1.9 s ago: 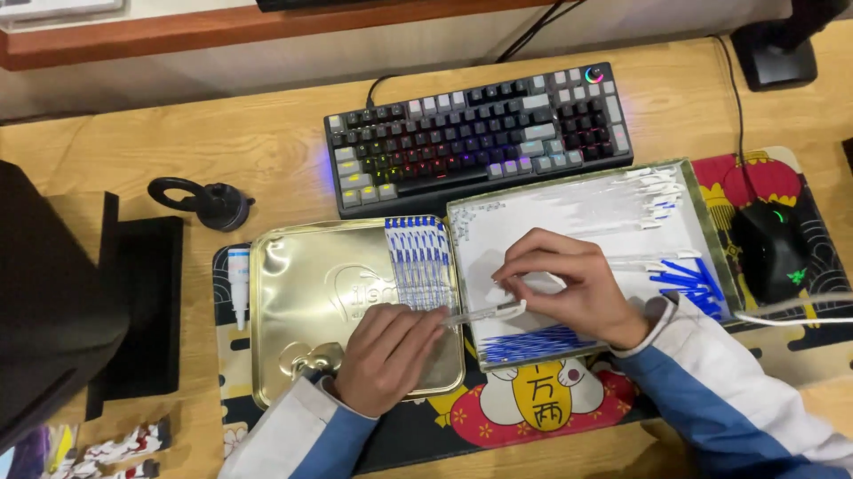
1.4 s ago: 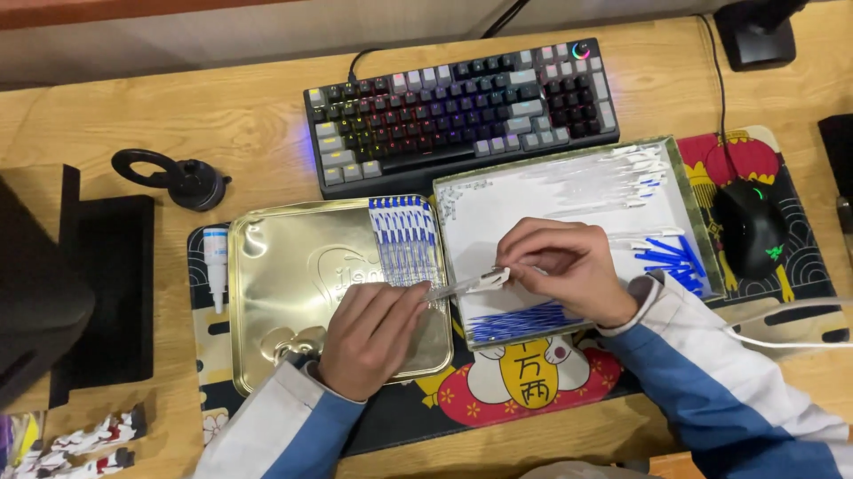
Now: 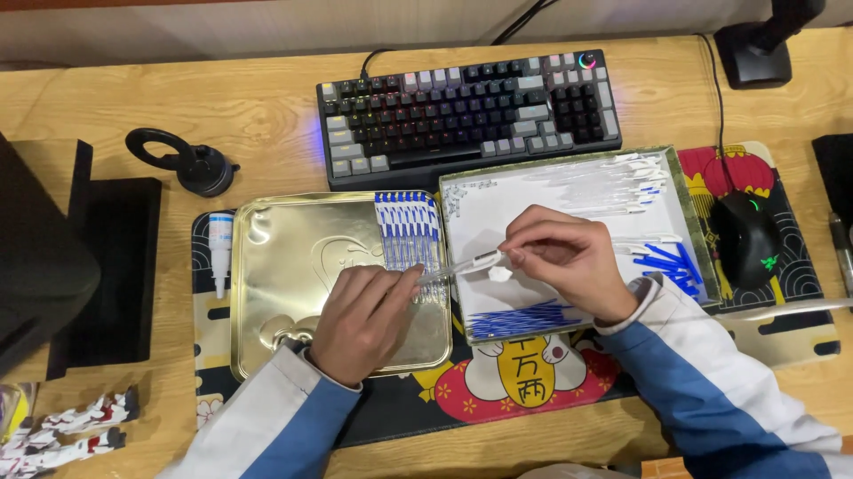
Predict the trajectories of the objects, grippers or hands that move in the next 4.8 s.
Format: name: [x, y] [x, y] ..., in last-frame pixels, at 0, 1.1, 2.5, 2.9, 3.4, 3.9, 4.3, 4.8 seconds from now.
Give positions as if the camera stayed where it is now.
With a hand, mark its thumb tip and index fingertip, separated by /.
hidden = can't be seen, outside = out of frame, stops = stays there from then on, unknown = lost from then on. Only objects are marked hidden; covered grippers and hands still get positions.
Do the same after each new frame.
clear pen barrel with white clip: [460, 269] [451, 270] [454, 285] [454, 283] [436, 268] [449, 271] [451, 279] [434, 272]
thin blue ink refill: hidden hidden hidden [513, 316] [569, 286] [569, 240] [511, 264] [426, 275]
right hand: [507, 252]/[501, 251] [507, 254]/[499, 254] [505, 331]/[495, 322] [503, 321]/[499, 315] [547, 280]/[532, 279] [553, 246]/[533, 256] [510, 304]/[482, 236] [641, 294]/[625, 290]

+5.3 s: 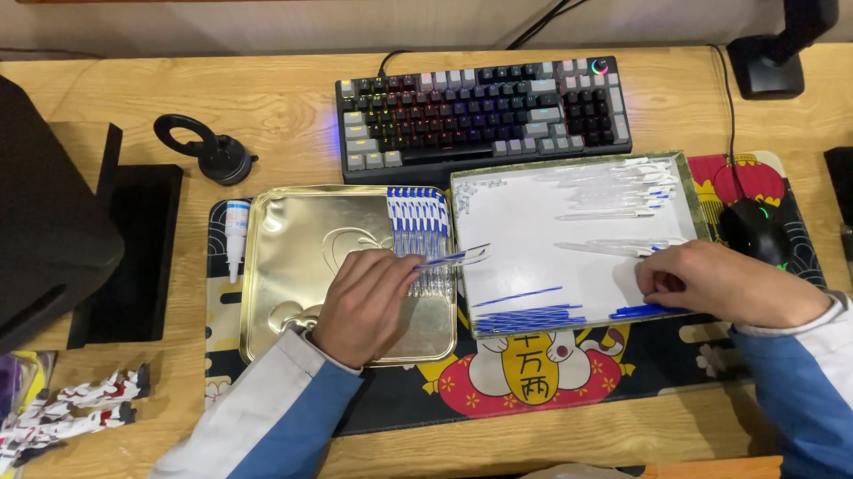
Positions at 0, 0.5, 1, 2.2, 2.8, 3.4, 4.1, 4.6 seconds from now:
clear pen barrel with white clip: [448, 259] [450, 261] [465, 275] [472, 280] [470, 278] [467, 278] [472, 285] [478, 299]
thin blue ink refill: [440, 261] [443, 262] [454, 275] [463, 281] [459, 279] [457, 280] [461, 286] [466, 300]
blue pen plunger: hidden [632, 255] [554, 247] [547, 261] [550, 260] [539, 263] [540, 274] [528, 294]
left hand: [416, 277]/[421, 262] [417, 278]/[422, 264] [419, 285]/[433, 271] [419, 291]/[437, 280] [418, 291]/[435, 276] [418, 290]/[437, 279] [417, 299]/[442, 285] [424, 304]/[448, 289]
right hand: [653, 300]/[660, 303] [620, 276]/[609, 259] [526, 257]/[526, 251] [518, 270]/[518, 270] [522, 275]/[518, 270] [513, 277]/[508, 268] [591, 296]/[485, 274] [543, 297]/[492, 292]

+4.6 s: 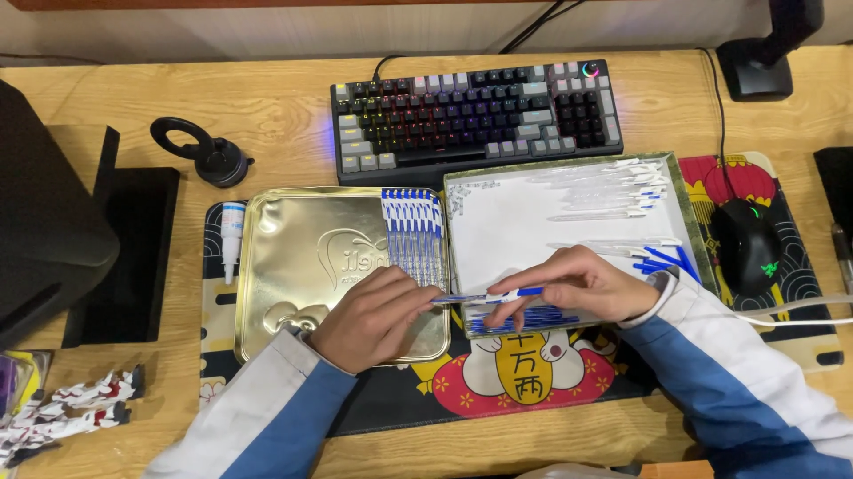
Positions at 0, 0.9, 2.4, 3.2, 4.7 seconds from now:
clear pen barrel with white clip: [475, 298] [477, 300] [476, 302] [481, 300] [372, 244]
blue pen plunger: [524, 293] [504, 297] [501, 302] [512, 297] [376, 207]
left hand: [422, 304]/[445, 289] [426, 309]/[449, 294] [427, 309]/[445, 292] [436, 313]/[450, 294] [376, 266]/[364, 233]
right hand: [538, 295]/[488, 291] [497, 311]/[476, 292] [524, 304]/[484, 300] [503, 310]/[488, 294] [503, 290]/[475, 284]

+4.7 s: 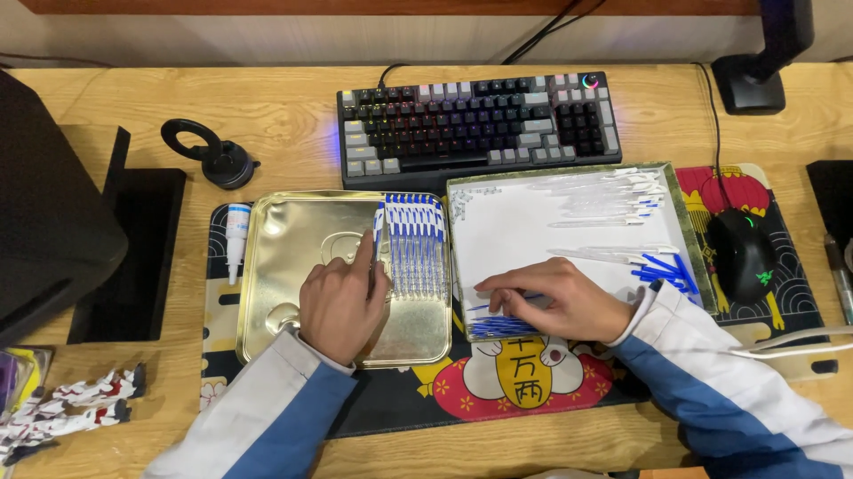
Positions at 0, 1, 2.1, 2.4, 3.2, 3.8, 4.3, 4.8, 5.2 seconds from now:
clear pen barrel with white clip: hidden hidden hidden hidden [597, 227] [529, 244] [474, 288] [452, 268] [452, 265]
left hand: [379, 268]/[368, 236] [389, 268]/[379, 235] [390, 268]/[382, 227] [392, 265]/[382, 224] [390, 266]/[384, 221] [389, 266]/[400, 232] [418, 292]/[436, 276] [415, 287]/[426, 268] [414, 285]/[425, 268]
right hand: [504, 292]/[477, 286] [497, 294]/[472, 293] [514, 267]/[500, 263] [582, 231]/[586, 207] [610, 234]/[608, 231] [542, 263]/[534, 247] [471, 293]/[456, 285] [480, 270]/[454, 234] [486, 266]/[464, 249]

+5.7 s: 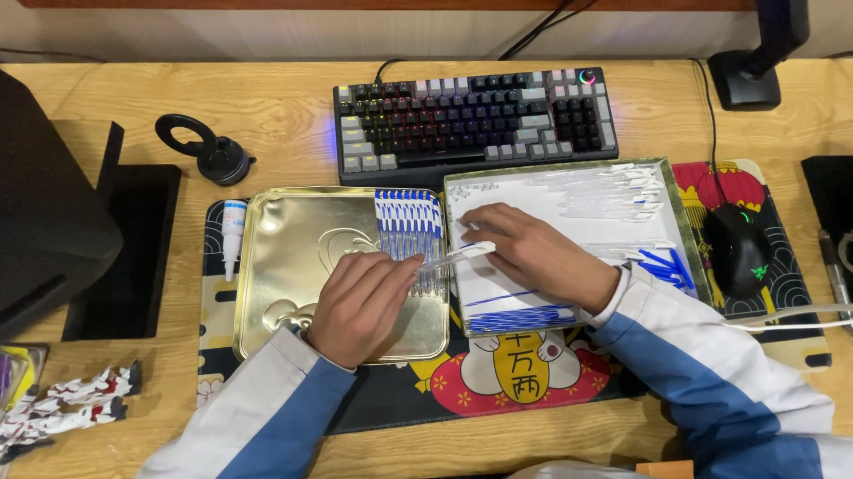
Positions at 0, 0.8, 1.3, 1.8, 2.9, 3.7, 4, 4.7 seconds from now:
clear pen barrel with white clip: [450, 257] [450, 258] [452, 258] [452, 257] [459, 326] [444, 281] [456, 275] [459, 279]
left hand: [410, 278]/[421, 261] [412, 278]/[423, 261] [414, 279]/[425, 261] [413, 279]/[423, 264] [432, 319]/[446, 299] [436, 318]/[430, 322] [440, 308]/[444, 294] [432, 307]/[438, 293]
right hand: [490, 253]/[466, 239] [484, 252]/[465, 242] [483, 257]/[468, 242] [490, 247]/[487, 237] [450, 308]/[446, 297] [446, 313]/[438, 306] [449, 307]/[443, 302] [450, 297]/[442, 290]

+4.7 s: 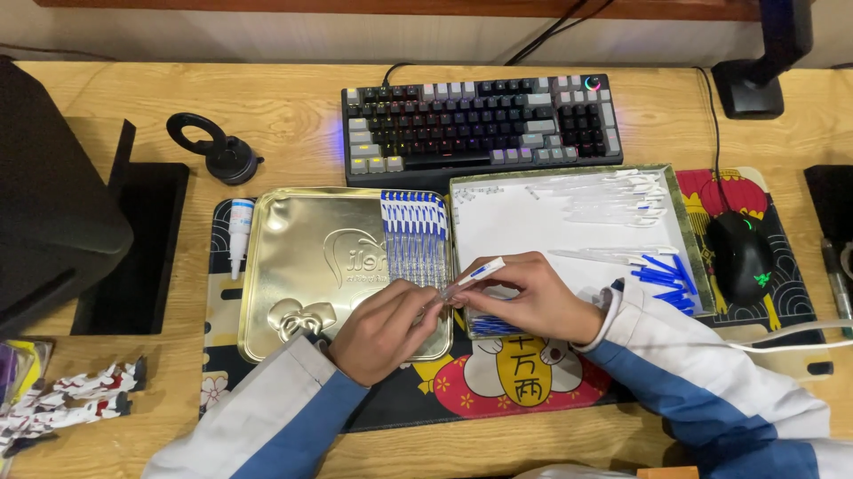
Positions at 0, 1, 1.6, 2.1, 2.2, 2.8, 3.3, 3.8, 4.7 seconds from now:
right hand: [458, 299]/[449, 292] [469, 276]/[448, 263] [510, 250]/[506, 246] [499, 256]/[495, 254] [507, 250]/[500, 247] [507, 252]/[502, 250] [497, 252]/[484, 247] [484, 284]/[477, 277] [495, 320]/[501, 314]

